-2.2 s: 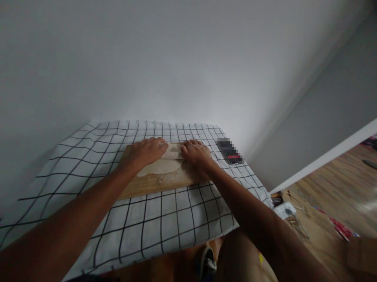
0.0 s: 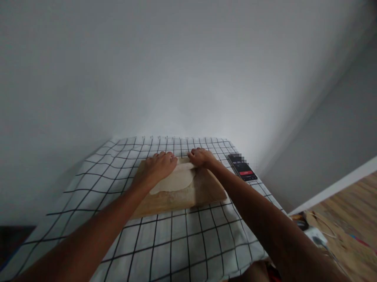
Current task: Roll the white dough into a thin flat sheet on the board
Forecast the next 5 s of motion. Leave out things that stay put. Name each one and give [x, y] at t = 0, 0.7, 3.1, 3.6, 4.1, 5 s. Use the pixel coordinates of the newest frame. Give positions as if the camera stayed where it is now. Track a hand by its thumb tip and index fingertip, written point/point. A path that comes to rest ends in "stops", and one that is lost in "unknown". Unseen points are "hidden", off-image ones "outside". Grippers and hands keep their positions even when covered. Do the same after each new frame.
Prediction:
wooden rolling pin: [183, 161] [180, 153] [176, 163] [176, 159] [213, 136] [208, 139]
flat sheet of white dough: [174, 178] [171, 176] [170, 174] [168, 175] [176, 179] [171, 186]
left hand: [174, 158]/[173, 158] [170, 151]/[168, 156] [167, 158]/[169, 148] unknown
right hand: [189, 156]/[191, 156] [188, 148]/[191, 151] [184, 163]/[188, 160] [191, 164]/[193, 159] [217, 144]/[211, 152] [214, 145]/[208, 155]

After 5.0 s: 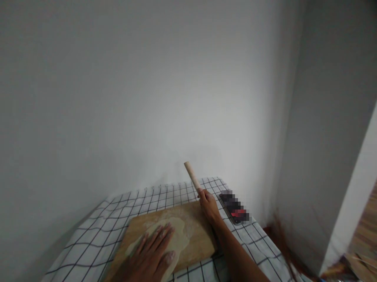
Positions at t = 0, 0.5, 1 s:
flat sheet of white dough: [161, 245] [161, 248] [163, 236]
left hand: [167, 258]/[176, 233] [164, 226]/[162, 223] [166, 222]/[171, 211]

